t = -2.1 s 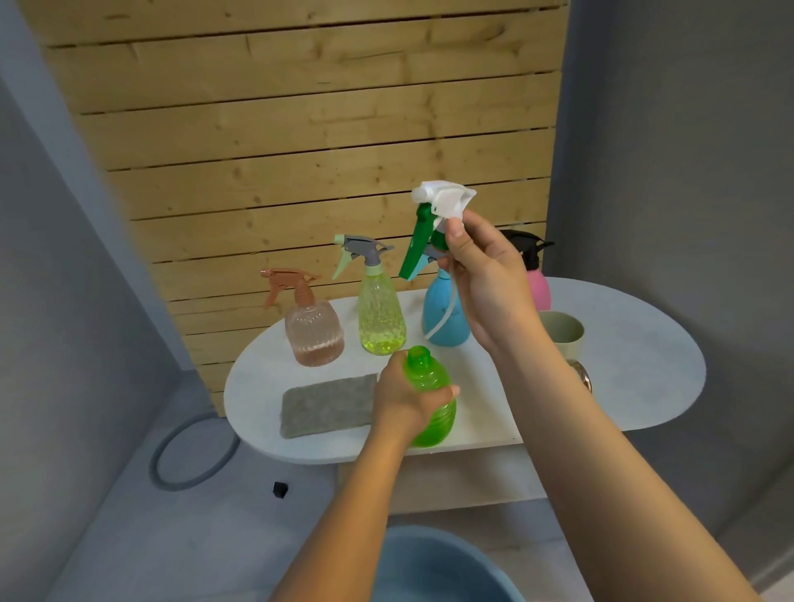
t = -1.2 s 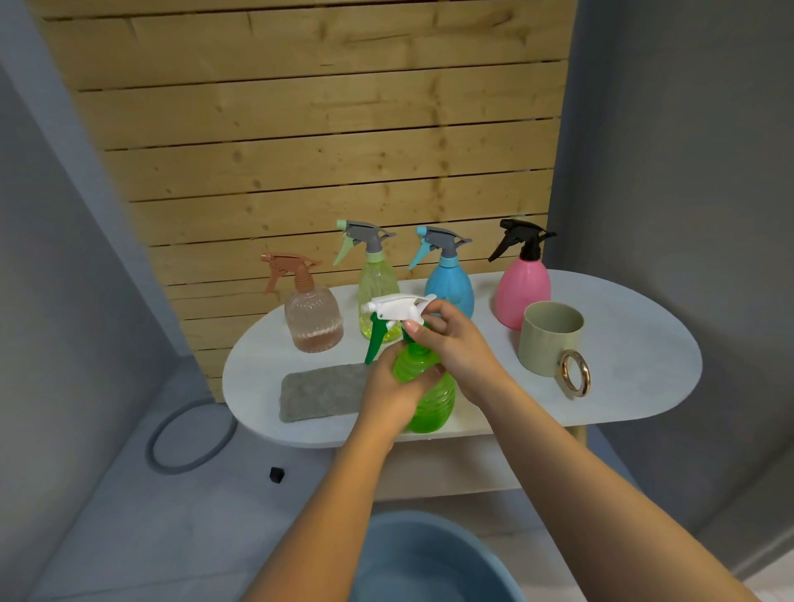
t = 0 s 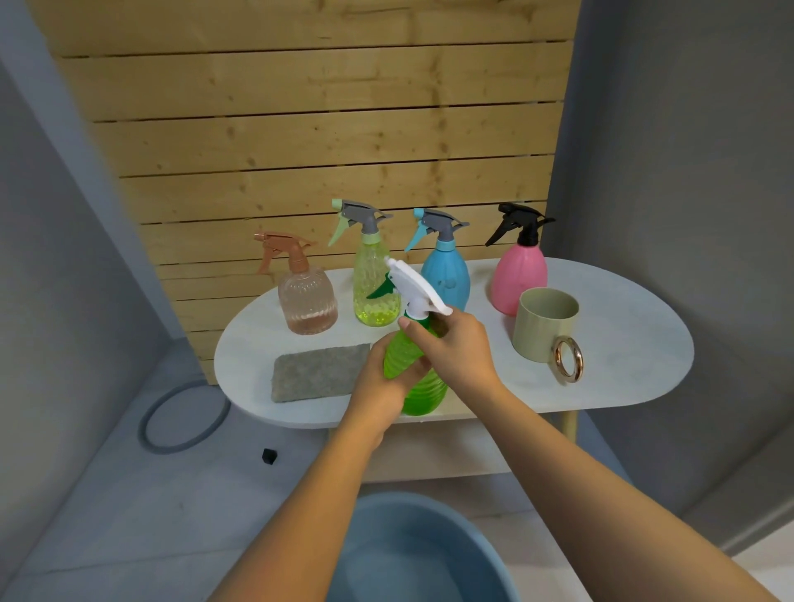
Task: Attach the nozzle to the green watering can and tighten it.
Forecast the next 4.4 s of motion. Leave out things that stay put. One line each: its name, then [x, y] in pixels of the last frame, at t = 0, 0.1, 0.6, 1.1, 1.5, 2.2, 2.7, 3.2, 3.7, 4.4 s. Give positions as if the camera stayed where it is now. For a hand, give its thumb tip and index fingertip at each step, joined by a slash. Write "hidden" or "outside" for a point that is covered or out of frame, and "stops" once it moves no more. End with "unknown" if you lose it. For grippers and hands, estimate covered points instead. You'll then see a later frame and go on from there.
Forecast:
white and green spray nozzle: [416, 294] [415, 293] [420, 293] [417, 292] [431, 299] [428, 299] [433, 299] [437, 300] [416, 299] [392, 301]
left hand: [430, 352]/[416, 328] [430, 352]/[416, 330] [417, 346]/[409, 318] [422, 334]/[410, 313] [431, 358]/[412, 328] [433, 363]/[412, 332] [433, 365]/[420, 332] [435, 368]/[419, 336] [439, 367]/[410, 333] [439, 369]/[408, 331]
right hand: [401, 318]/[411, 317] [401, 318]/[410, 318] [384, 323]/[429, 326] [407, 325]/[401, 316] [394, 323]/[405, 312] [422, 327]/[413, 308] [418, 319]/[419, 306] [420, 328]/[457, 325] [416, 285]/[408, 294] [395, 297]/[419, 325]

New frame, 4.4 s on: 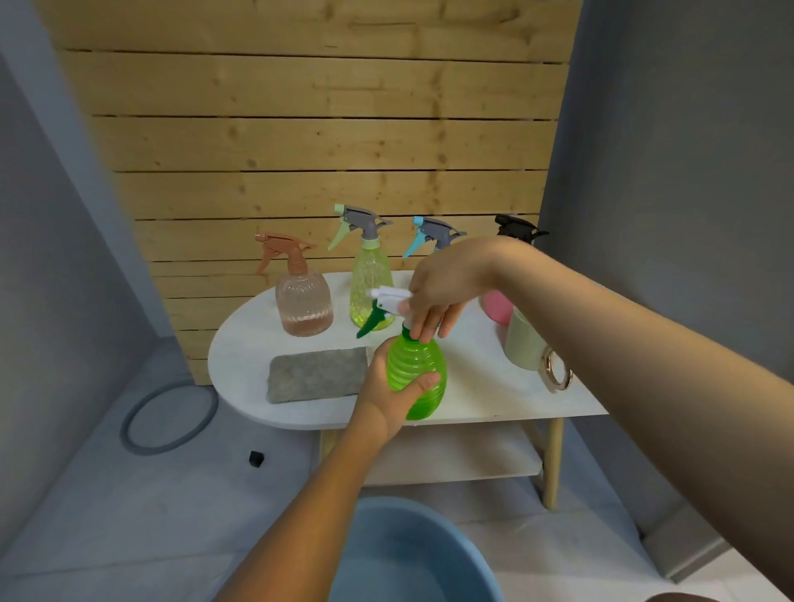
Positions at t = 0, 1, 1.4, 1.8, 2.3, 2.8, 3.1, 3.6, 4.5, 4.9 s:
white and green spray nozzle: [393, 305] [420, 309] [426, 308] [420, 315] [411, 319] [419, 307] [422, 303] [426, 315] [421, 311] [428, 319]
right hand: [396, 302]/[419, 330] [417, 290]/[399, 287] [402, 296]/[406, 273] [405, 290]/[407, 301] [405, 304]/[422, 300] [422, 284]/[391, 264] [418, 306]/[424, 285] [420, 293]/[409, 303] [415, 302]/[389, 286] [407, 289]/[426, 279]

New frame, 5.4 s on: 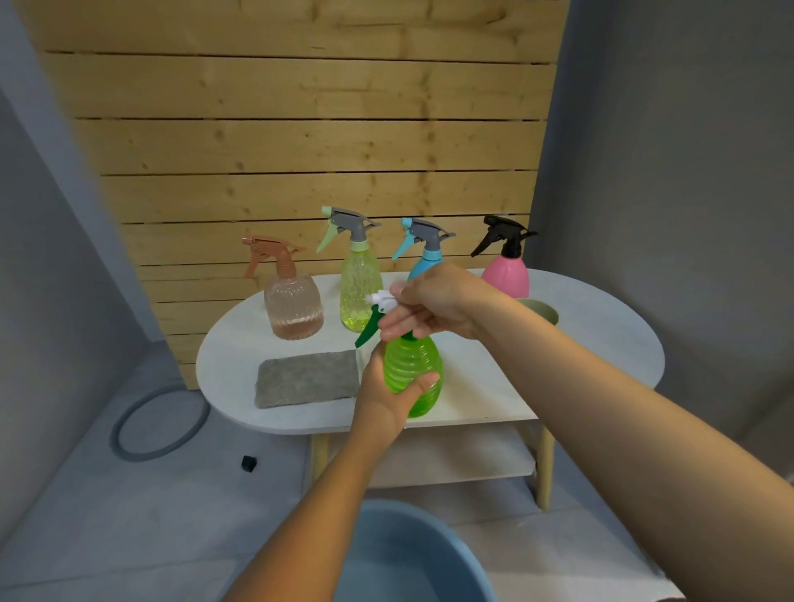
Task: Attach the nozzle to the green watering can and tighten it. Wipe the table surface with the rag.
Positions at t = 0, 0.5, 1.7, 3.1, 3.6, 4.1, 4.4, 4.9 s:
white and green spray nozzle: [385, 307] [405, 307] [406, 307] [565, 243] [579, 239] stops
green ribbed spray bottle: [413, 371] [413, 372] [412, 371] [567, 295] [577, 291] [572, 285] stops
gray folded rag: [306, 377] [306, 377] [306, 377] [306, 377] [306, 377] [306, 377] [319, 372] [235, 362]
left hand: [434, 373]/[401, 335] [435, 373]/[406, 337] [434, 372]/[408, 332] [575, 285]/[570, 278] [573, 284]/[572, 282] [389, 367]/[398, 347] [343, 372]/[302, 356] [262, 358]/[244, 339]
right hand: [390, 287]/[391, 311] [419, 334]/[408, 326] [421, 333]/[409, 320] [590, 284]/[586, 261] [605, 283]/[596, 262] [450, 344]/[435, 326] [387, 376]/[379, 362] [362, 387]/[353, 365]

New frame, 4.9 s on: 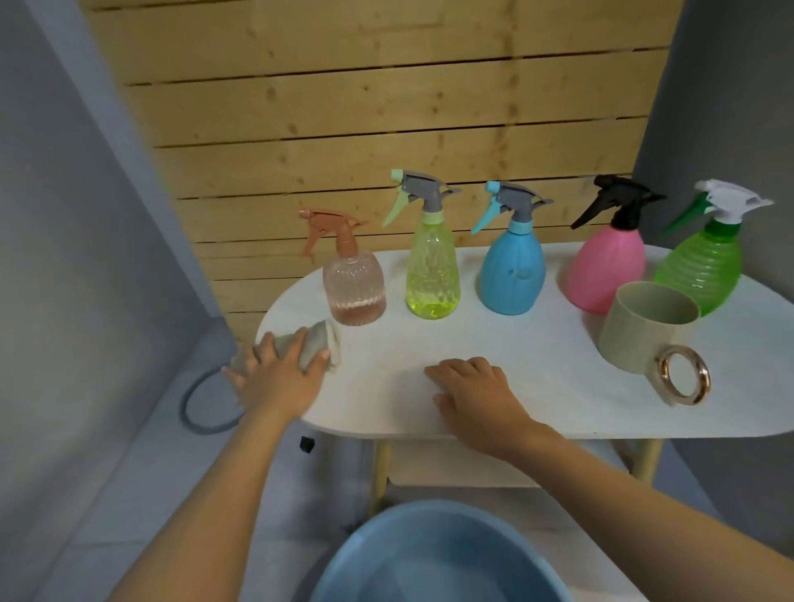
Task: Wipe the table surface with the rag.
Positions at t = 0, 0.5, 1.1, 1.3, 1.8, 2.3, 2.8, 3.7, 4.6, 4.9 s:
gray folded rag: [293, 348] [443, 359] [498, 345] [513, 373] [590, 352] [382, 361] [608, 387] [731, 359] [391, 362] [388, 359]
pale green mug with gold ring handle: [645, 326] [645, 326] [656, 326] [656, 324] [771, 309] [705, 320] [753, 287] outside [652, 328] [642, 346]
left hand: [323, 347]/[302, 323] [494, 367]/[479, 332] [566, 354]/[546, 321] [574, 391]/[568, 352] [676, 368]/[651, 332] [440, 367]/[419, 340] [687, 408]/[665, 364] outside [436, 370]/[423, 340] [435, 369]/[422, 338]
right hand: [437, 386]/[424, 358] [554, 371]/[527, 339] [682, 354]/[690, 367] [692, 347]/[682, 365] outside [757, 332]/[739, 352] outside/[775, 319] outside [707, 351]/[685, 359] [716, 364]/[694, 364]

